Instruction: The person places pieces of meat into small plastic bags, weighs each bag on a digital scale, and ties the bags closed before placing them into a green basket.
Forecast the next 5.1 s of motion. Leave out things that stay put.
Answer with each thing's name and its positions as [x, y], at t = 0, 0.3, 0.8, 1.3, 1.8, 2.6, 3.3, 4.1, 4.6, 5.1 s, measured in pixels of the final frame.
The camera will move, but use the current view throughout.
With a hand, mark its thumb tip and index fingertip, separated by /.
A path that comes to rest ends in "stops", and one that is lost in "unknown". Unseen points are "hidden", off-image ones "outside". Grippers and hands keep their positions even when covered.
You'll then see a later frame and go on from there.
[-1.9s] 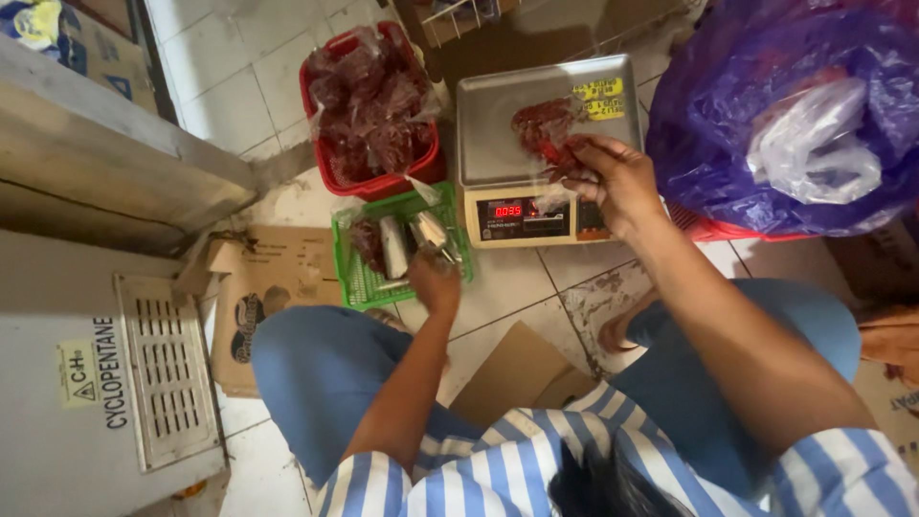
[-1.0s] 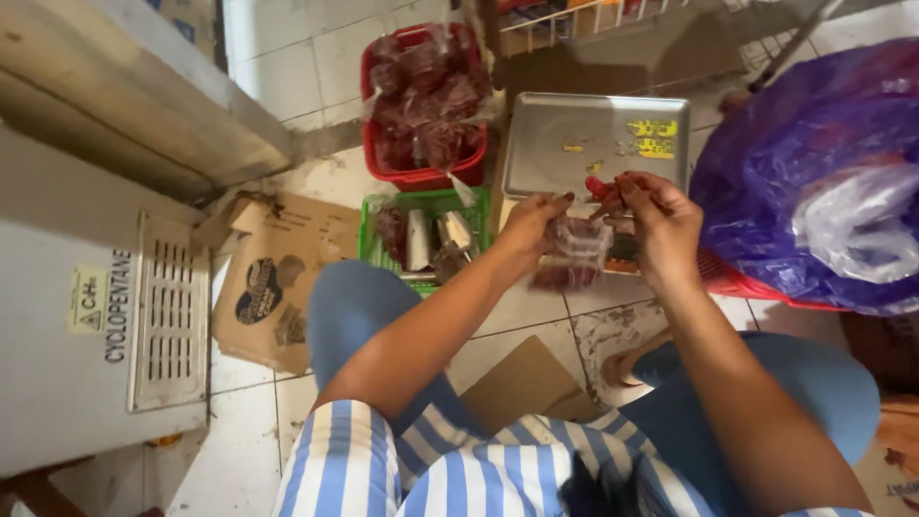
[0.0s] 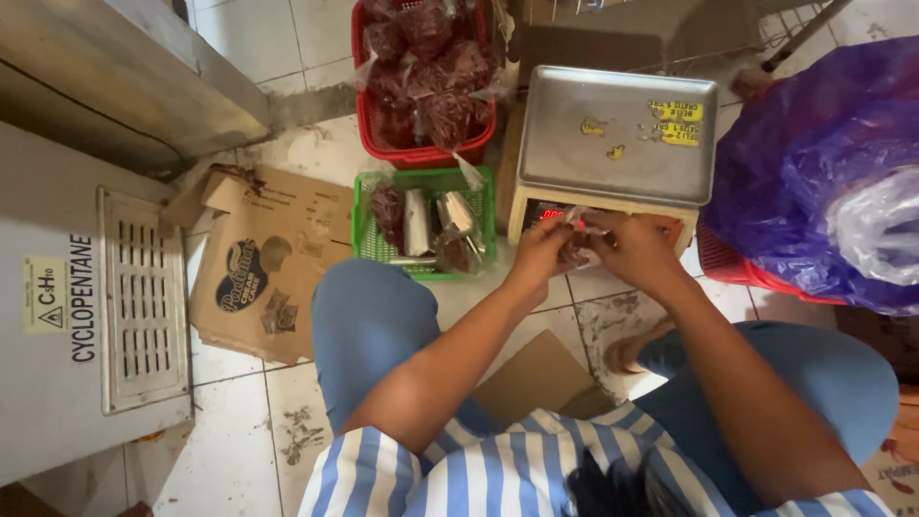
clear bag of red pieces: [577, 247] [571, 253] [610, 123] [616, 137] stops
clear bag with fewer red pieces: [455, 250] [455, 250] [455, 250] [455, 250] [455, 250] [533, 260] [513, 250] [562, 216] [573, 224] [570, 232]
left hand: [570, 230]/[578, 224] [568, 226]/[571, 223] [540, 217]/[548, 213] [520, 220]/[526, 211] [519, 224]/[518, 214] [528, 252]/[525, 251] [572, 250]/[568, 242] [525, 201]/[551, 204] [547, 221]/[556, 210] [546, 234]/[550, 211]
right hand: [594, 241]/[585, 219] [572, 264]/[573, 203] [635, 165]/[633, 148] [621, 228]/[623, 201] [604, 228]/[616, 182] [556, 242]/[545, 226] [567, 257]/[561, 236] [632, 203]/[614, 220] [593, 241]/[598, 212] [584, 249]/[587, 213]

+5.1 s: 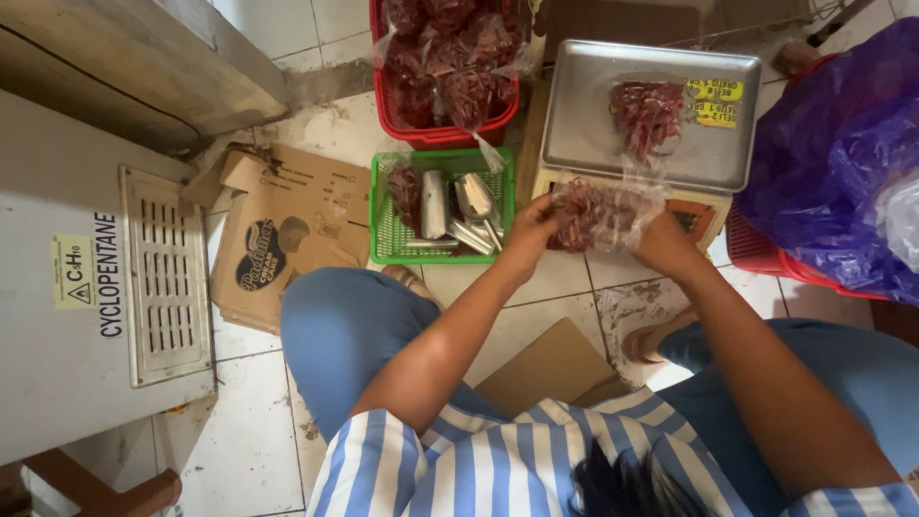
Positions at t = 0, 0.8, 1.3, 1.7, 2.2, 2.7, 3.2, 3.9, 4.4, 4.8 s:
clear bag of red pieces: [648, 116] [648, 116] [648, 116] [648, 116] [648, 116] [648, 116] [651, 118] [579, 241] [593, 218] [607, 219]
clear bag with fewer red pieces: [589, 217] [588, 227] [589, 241] [602, 232] [606, 254] hidden hidden [515, 274] stops
handful of red pieces: hidden hidden hidden [617, 228] [631, 205] [751, 150] [755, 138] [620, 192] [603, 208] hidden
left hand: [564, 218]/[569, 193] [557, 223]/[556, 222] [572, 239]/[581, 219] [574, 234]/[573, 231] [578, 266]/[588, 259] [589, 244]/[579, 222] [630, 159]/[621, 155] [587, 175]/[589, 173] [593, 186]/[597, 180] [602, 196]/[609, 186]
right hand: [603, 235]/[607, 196] [636, 230]/[627, 206] [614, 238]/[607, 228] [629, 238]/[614, 219] [637, 211]/[630, 200] [752, 164]/[749, 159] [755, 157]/[751, 154] [624, 207]/[621, 184] [602, 214]/[594, 209] [607, 197]/[600, 201]

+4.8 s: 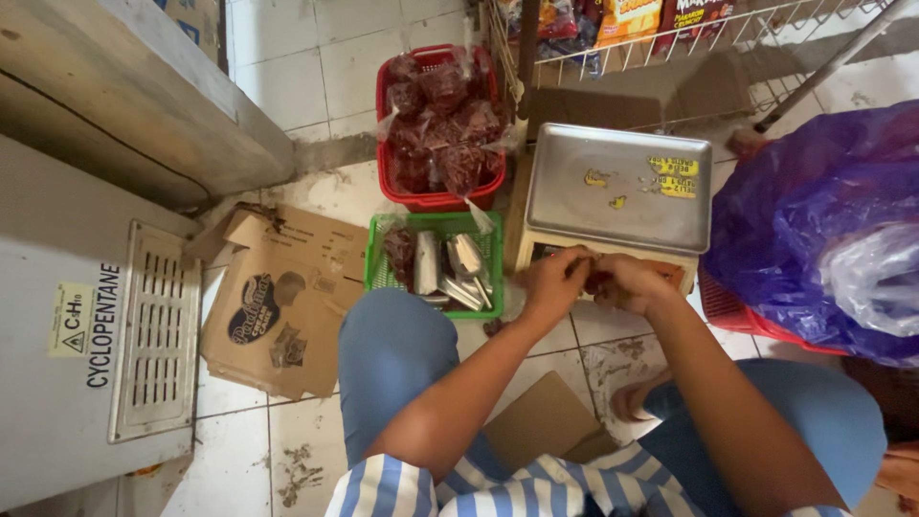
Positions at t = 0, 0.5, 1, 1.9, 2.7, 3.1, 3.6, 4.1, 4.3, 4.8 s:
clear bag of red pieces: [592, 284] [576, 303] [589, 282] [661, 195] [659, 190] [586, 272] [585, 346] [552, 364] [534, 353] [512, 334]
left hand: [585, 264]/[592, 255] [575, 256]/[578, 250] [594, 261]/[598, 259] [544, 255]/[542, 241] [550, 261]/[554, 251] [589, 318]/[578, 291] [594, 306]/[594, 315] [573, 308]/[565, 321] [558, 314]/[547, 329] [536, 306]/[529, 308]
right hand: [591, 265]/[584, 267] [586, 263]/[586, 273] [602, 291]/[597, 265] [660, 245]/[663, 234] [618, 280]/[623, 241] [593, 302]/[582, 284] [661, 243]/[661, 220] [695, 243]/[677, 253] [668, 242]/[660, 244] [606, 306]/[607, 319]

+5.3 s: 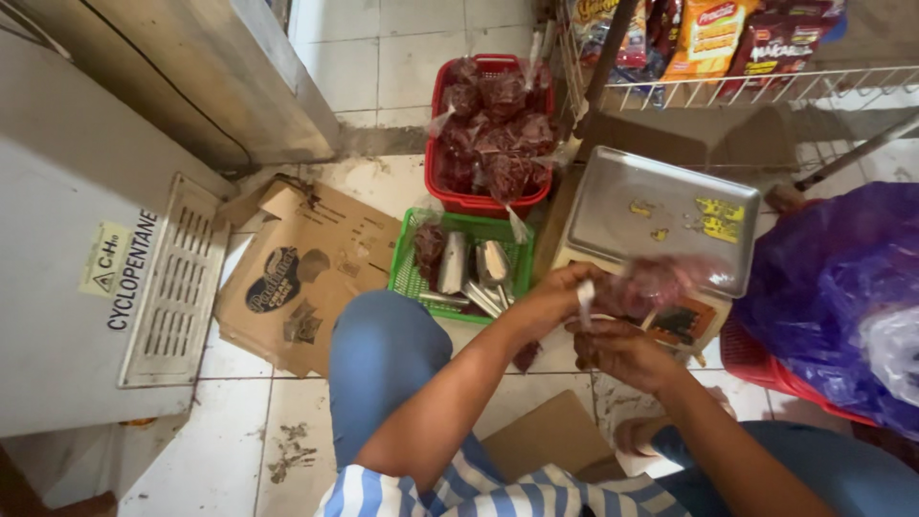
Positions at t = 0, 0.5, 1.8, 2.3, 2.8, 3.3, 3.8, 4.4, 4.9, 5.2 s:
clear bag of red pieces: [649, 286] [595, 342] [613, 328] [613, 320] [608, 317] [622, 331] [570, 299] [515, 266] [552, 318] [558, 289]
left hand: [595, 289]/[604, 284] [583, 304]/[588, 288] [606, 314]/[615, 298] [609, 310]/[608, 288] [598, 312]/[594, 310] [604, 325]/[611, 320] [535, 279]/[532, 266] [496, 268]/[502, 251] [550, 295]/[556, 289] [549, 266]/[543, 275]
right hand: [594, 332]/[572, 326] [598, 329]/[603, 303] [622, 318]/[625, 294] [625, 310]/[630, 303] [599, 331]/[608, 318] [602, 337]/[598, 326] [537, 291]/[533, 303] [511, 256]/[518, 255] [558, 273]/[556, 272] [564, 230]/[575, 246]

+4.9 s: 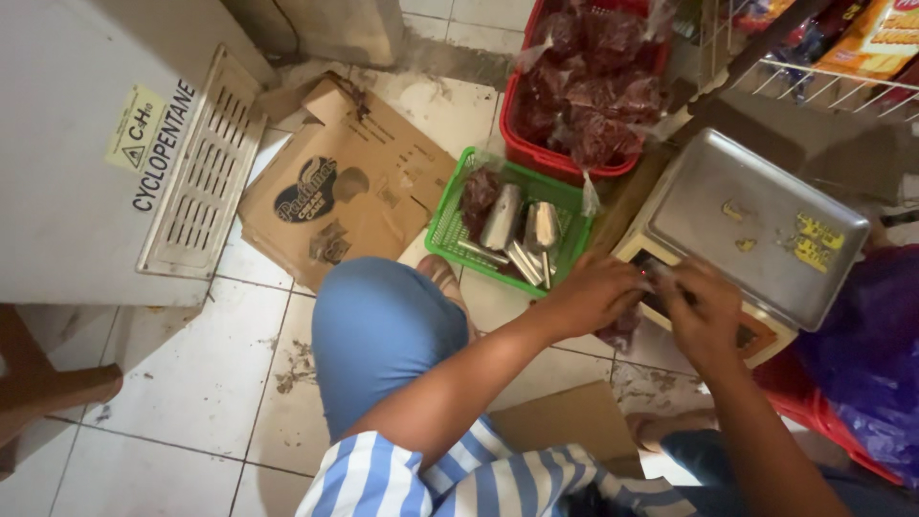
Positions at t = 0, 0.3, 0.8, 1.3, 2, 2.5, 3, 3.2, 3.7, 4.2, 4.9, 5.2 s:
clear bag of red pieces: [625, 319] [638, 285] [588, 124] hidden hidden hidden hidden hidden hidden hidden hidden hidden
clear bag with fewer red pieces: [555, 322] [555, 322] [555, 322] [555, 322] [555, 322] [555, 322] [555, 322] [555, 322] [555, 322] [550, 335] [671, 370] [619, 371]
clear bag of dark red pieces: [480, 195] [480, 195] [480, 195] [484, 213] [727, 167] [755, 239] stops
left hand: [637, 298]/[645, 292] [644, 262]/[631, 269] [568, 301]/[551, 290] [551, 304]/[533, 290] [587, 332]/[571, 314] [559, 303]/[546, 283] [555, 318]/[541, 304] [554, 319]/[542, 303] [554, 324]/[544, 309] [555, 344]/[543, 323] [663, 379]/[661, 352] [648, 336]/[650, 338]
right hand: [659, 276]/[654, 273] [677, 224]/[684, 246] [550, 178]/[547, 162] [499, 224]/[495, 205] [728, 229]/[742, 202] [591, 323]/[591, 315] [602, 321]/[617, 329] [598, 321]/[597, 319] [558, 325]/[582, 294] [546, 339]/[557, 332] [678, 353]/[667, 342] [710, 354]/[710, 337]

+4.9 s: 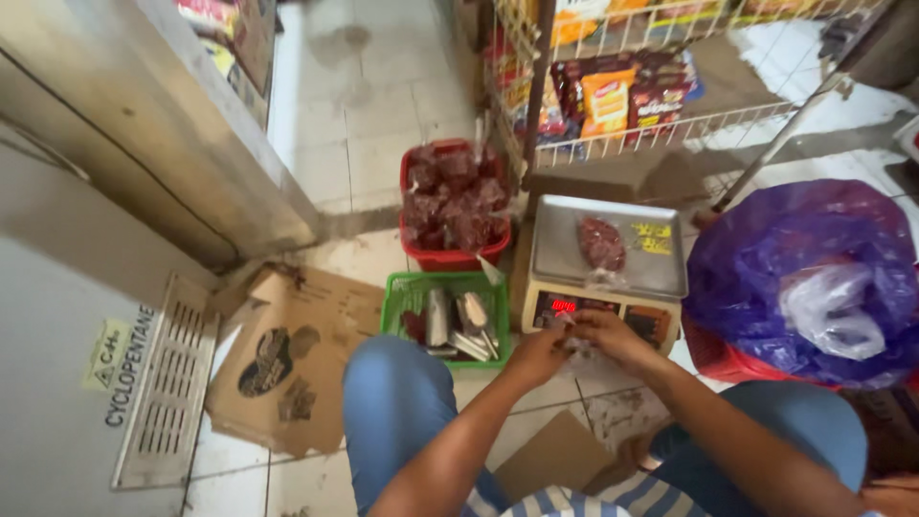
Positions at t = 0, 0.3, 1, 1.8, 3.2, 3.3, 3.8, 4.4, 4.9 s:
clear bag with fewer red pieces: [577, 345] [546, 364] [568, 332] [572, 304] [552, 333] [552, 333] [553, 335] [554, 336] [548, 349]
left hand: [574, 352]/[566, 336] [551, 329]/[555, 330] [555, 334]/[557, 328] [531, 317]/[530, 322] [511, 320]/[523, 318] [510, 319]/[524, 318] [517, 312]/[531, 315] [529, 321]/[538, 321] [536, 334]/[536, 331]
right hand: [572, 328]/[564, 327] [590, 319]/[585, 308] [581, 337]/[576, 325] [629, 282]/[596, 290] [612, 323]/[617, 299] [617, 320]/[619, 299] [604, 339]/[608, 341] [572, 332]/[571, 322] [561, 353]/[558, 349]

